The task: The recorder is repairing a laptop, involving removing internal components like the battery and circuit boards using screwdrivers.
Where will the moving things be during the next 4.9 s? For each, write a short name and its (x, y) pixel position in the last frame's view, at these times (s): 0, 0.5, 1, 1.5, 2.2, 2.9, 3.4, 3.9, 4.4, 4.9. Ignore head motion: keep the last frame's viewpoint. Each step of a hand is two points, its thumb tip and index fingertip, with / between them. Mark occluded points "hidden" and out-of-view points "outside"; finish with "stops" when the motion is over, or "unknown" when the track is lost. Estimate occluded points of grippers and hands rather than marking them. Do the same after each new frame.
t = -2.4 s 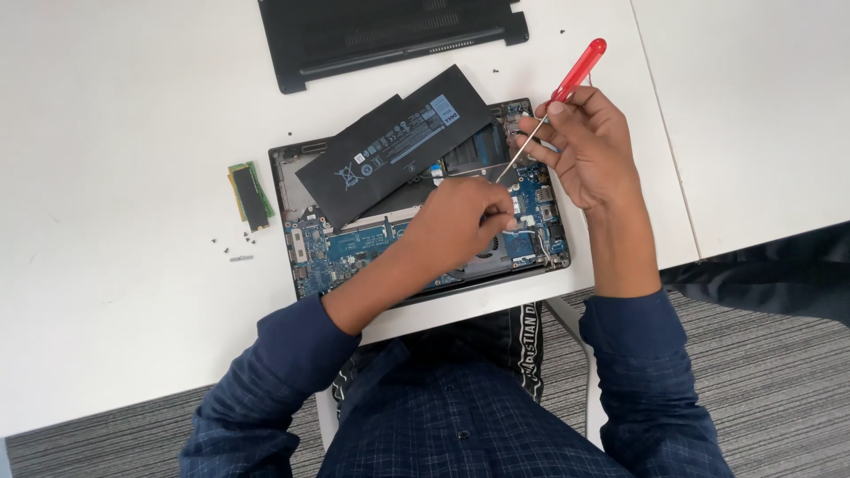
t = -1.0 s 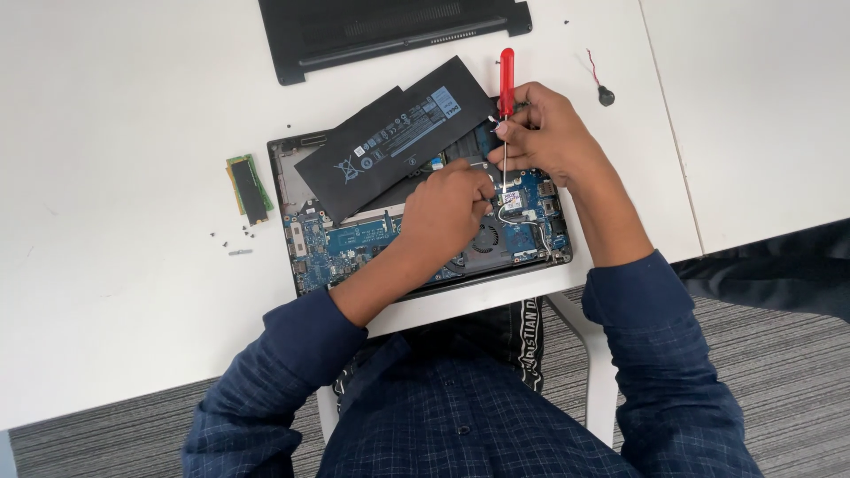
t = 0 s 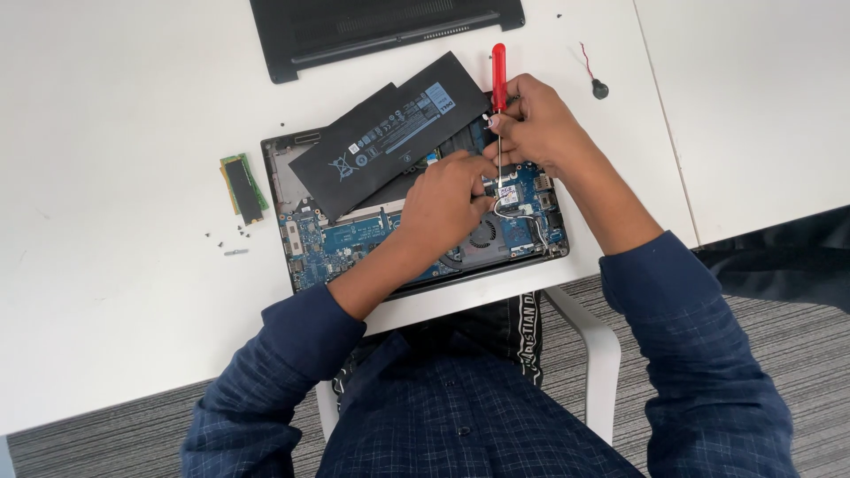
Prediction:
red-handled screwdriver: (499, 114) (504, 107) (609, 150) (610, 245) (554, 296) (542, 295) (543, 291) (537, 295) (530, 298) (596, 299)
white and black antenna wires: (511, 216) (511, 217) (512, 221) (526, 272) (513, 274) (511, 271) (509, 268) (508, 267) (512, 264) (528, 246)
left hand: (492, 207)/(494, 183) (490, 205)/(493, 193) (491, 205)/(499, 196) (492, 305)/(503, 307) (493, 260)/(473, 238) (501, 264)/(499, 206) (503, 264)/(502, 209) (501, 261)/(501, 207) (501, 264)/(501, 208) (508, 239)/(505, 207)
right hand: (494, 119)/(496, 104) (498, 117)/(501, 103) (597, 140)/(614, 137) (593, 233)/(613, 232) (544, 276)/(545, 269) (535, 281)/(530, 268) (527, 285)/(521, 269) (524, 277)/(521, 266) (520, 278)/(518, 268) (585, 281)/(587, 266)

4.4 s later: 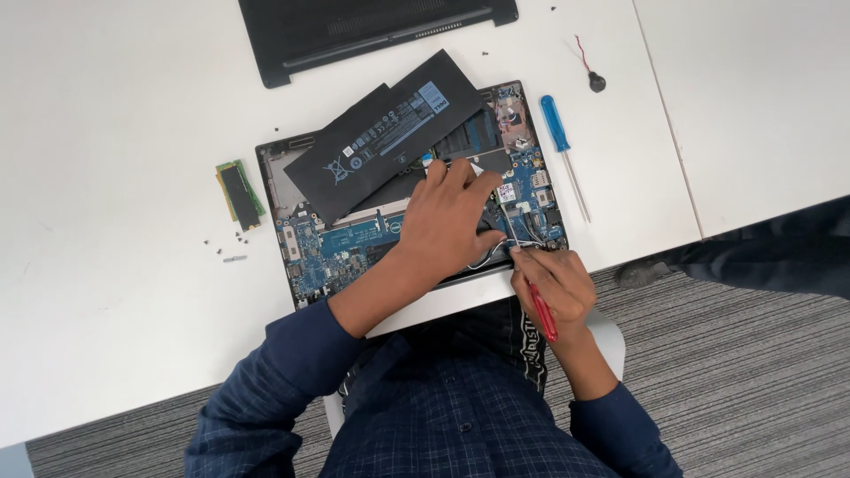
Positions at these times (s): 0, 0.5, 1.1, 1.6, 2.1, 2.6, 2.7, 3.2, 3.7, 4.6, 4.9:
red-handled screwdriver: (529, 278) (595, 275) (536, 203) (540, 201) (540, 204) (527, 206) (517, 203) (510, 200) (497, 207) stops
small green wireless card with white label: (506, 193) (506, 193) (510, 189) (508, 184) (501, 153) (499, 160) (501, 160) (499, 180) (469, 225) (435, 238) (435, 243)
white and black antenna wires: (509, 243) (469, 214) stops
left hand: (499, 244)/(496, 187) (505, 219)/(500, 185) (504, 203)/(501, 186) (504, 201)/(499, 182) (484, 177)/(501, 168) (479, 172)/(499, 174) (481, 172)/(502, 171) (490, 203)/(499, 190) (447, 238)/(455, 217) (440, 261)/(438, 233) (445, 266)/(439, 244)
right hand: (518, 257)/(515, 247) (583, 257)/(586, 242) (524, 201)/(524, 181) (527, 200)/(528, 177) (528, 203)/(528, 181) (530, 211)/(518, 178) (530, 206)/(513, 179) (537, 203)/(510, 178) (487, 249)/(481, 219) (461, 262)/(468, 230) (467, 260)/(466, 238)

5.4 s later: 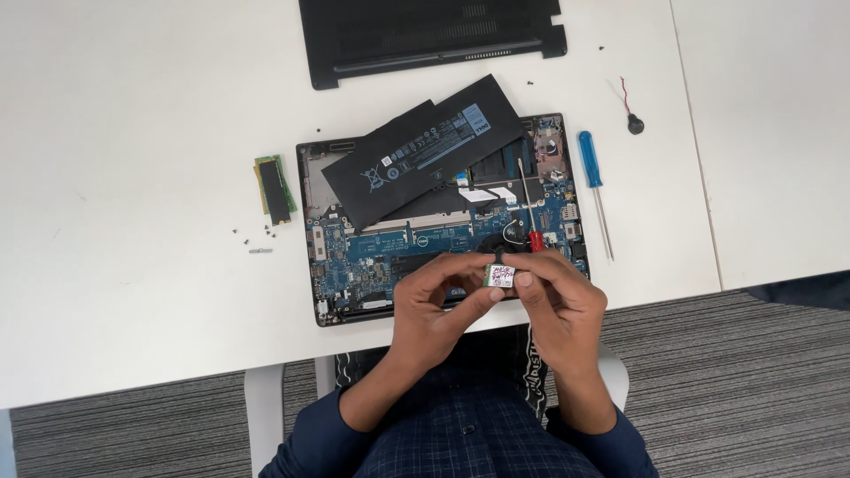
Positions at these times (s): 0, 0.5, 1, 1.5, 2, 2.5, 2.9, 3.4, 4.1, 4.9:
left hand: (497, 294)/(492, 259) (496, 294)/(491, 259) (490, 286)/(487, 269) (473, 273)/(487, 276) stops
right hand: (520, 274)/(510, 258) (519, 272)/(509, 255) (518, 279)/(504, 265) (508, 283)/(505, 255) (501, 295)/(506, 263) (498, 300)/(507, 270) (498, 300)/(507, 270) (497, 299)/(506, 269) (507, 293)/(511, 265) (507, 288)/(507, 269)

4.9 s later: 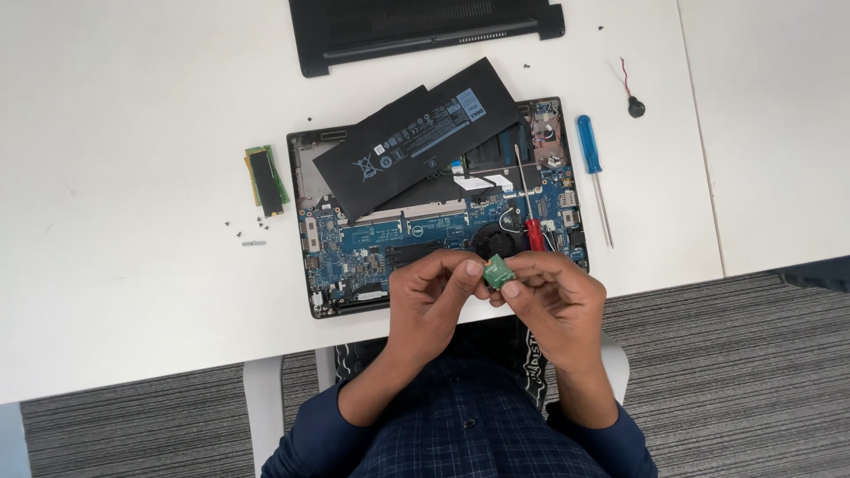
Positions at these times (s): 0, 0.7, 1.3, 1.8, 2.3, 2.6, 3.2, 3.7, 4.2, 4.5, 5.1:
red-handled screwdriver: (531, 218) (531, 218) (531, 218) (531, 218) (531, 218) (531, 218) (532, 227) (541, 224) (591, 213) (622, 217) (605, 265)
small green wireless card with white label: (498, 272) (490, 270) (493, 274) (491, 277) (259, 235) (191, 252) (209, 236) stops
white and black antenna wires: (506, 226) (506, 226) (506, 226) (506, 226) (506, 226) (506, 226) (506, 226) (506, 226) (545, 234) (550, 240) (584, 248)
left hand: (473, 268)/(487, 270) (483, 273)/(488, 259) (484, 278)/(488, 263) (495, 295)/(496, 260) (279, 248)/(253, 226) (212, 264)/(186, 243) (243, 246)/(197, 220) (491, 251)/(484, 211) (529, 246)/(531, 225) (531, 242)/(532, 236) (563, 256)/(595, 253)
right hand: (507, 282)/(507, 262) (504, 275)/(503, 268) (501, 282)/(507, 259) (504, 283)/(513, 263) (506, 281)/(515, 261) (513, 277)/(522, 258) (542, 255)/(555, 245) (540, 237)/(558, 236) (591, 228)/(582, 235) (622, 235)/(617, 225) (575, 277)/(576, 270)

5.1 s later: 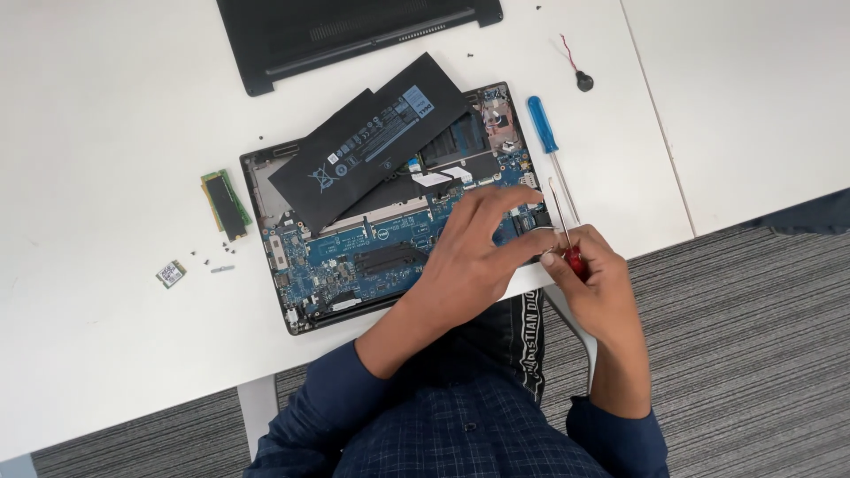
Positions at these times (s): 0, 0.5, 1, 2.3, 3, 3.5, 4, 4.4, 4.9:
red-handled screwdriver: (568, 242) (565, 243) (569, 242) (584, 241) (585, 225) (579, 222) (565, 219) (550, 239) (541, 250)
white and black antenna wires: (537, 230) (520, 238) (527, 232) (535, 225) (533, 229) (523, 229) (517, 232) (506, 248) (504, 254)
left hand: (520, 241)/(548, 233) (529, 252)/(530, 226) (520, 235)/(526, 225) (523, 222)/(524, 229) (524, 226)/(525, 231) (518, 230)/(514, 230) (509, 229)/(502, 229) (501, 243)/(495, 246) (502, 254)/(495, 253)
right hand: (543, 258)/(543, 250) (543, 253)/(543, 256) (537, 253)/(542, 246) (542, 238)/(550, 221) (542, 226)/(545, 228) (531, 227)/(535, 221) (527, 223)/(530, 222) (512, 243)/(519, 242) (507, 255)/(512, 248)

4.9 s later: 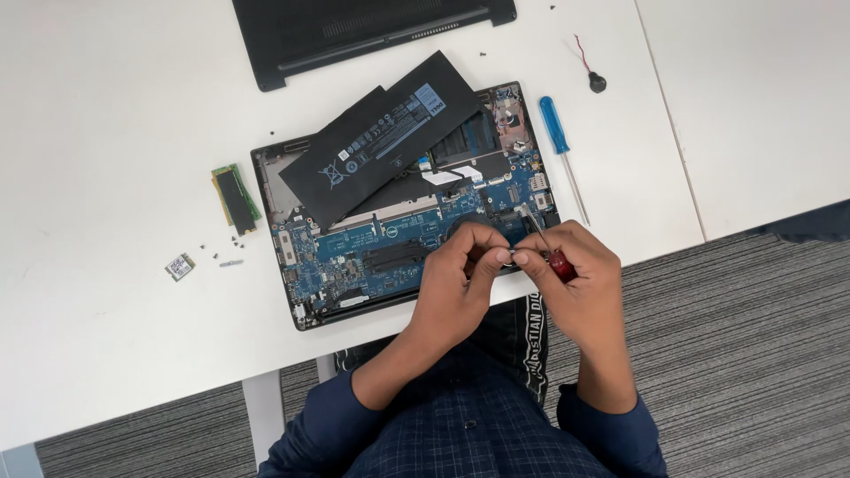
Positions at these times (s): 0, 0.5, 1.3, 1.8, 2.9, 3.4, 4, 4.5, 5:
red-handled screwdriver: (551, 250) (559, 248) (619, 185) (690, 164) (583, 139) (594, 185) (600, 184) (608, 191) (605, 193)
white and black antenna wires: (513, 252) (515, 253) (523, 215) (560, 186) stops
left hand: (511, 252)/(504, 251) (505, 252)/(497, 248) (493, 208)/(487, 185) (503, 158)/(522, 144) (530, 128)/(522, 129) (539, 138)/(528, 135) (529, 218)/(572, 192) stops
right hand: (517, 253)/(522, 246) (520, 255)/(527, 247) (607, 214)/(639, 164) (719, 151)/(728, 156) (568, 171)/(563, 173) (579, 217)/(572, 208) (570, 221)/(572, 202) (574, 225)/(578, 213) (575, 224)/(577, 213)

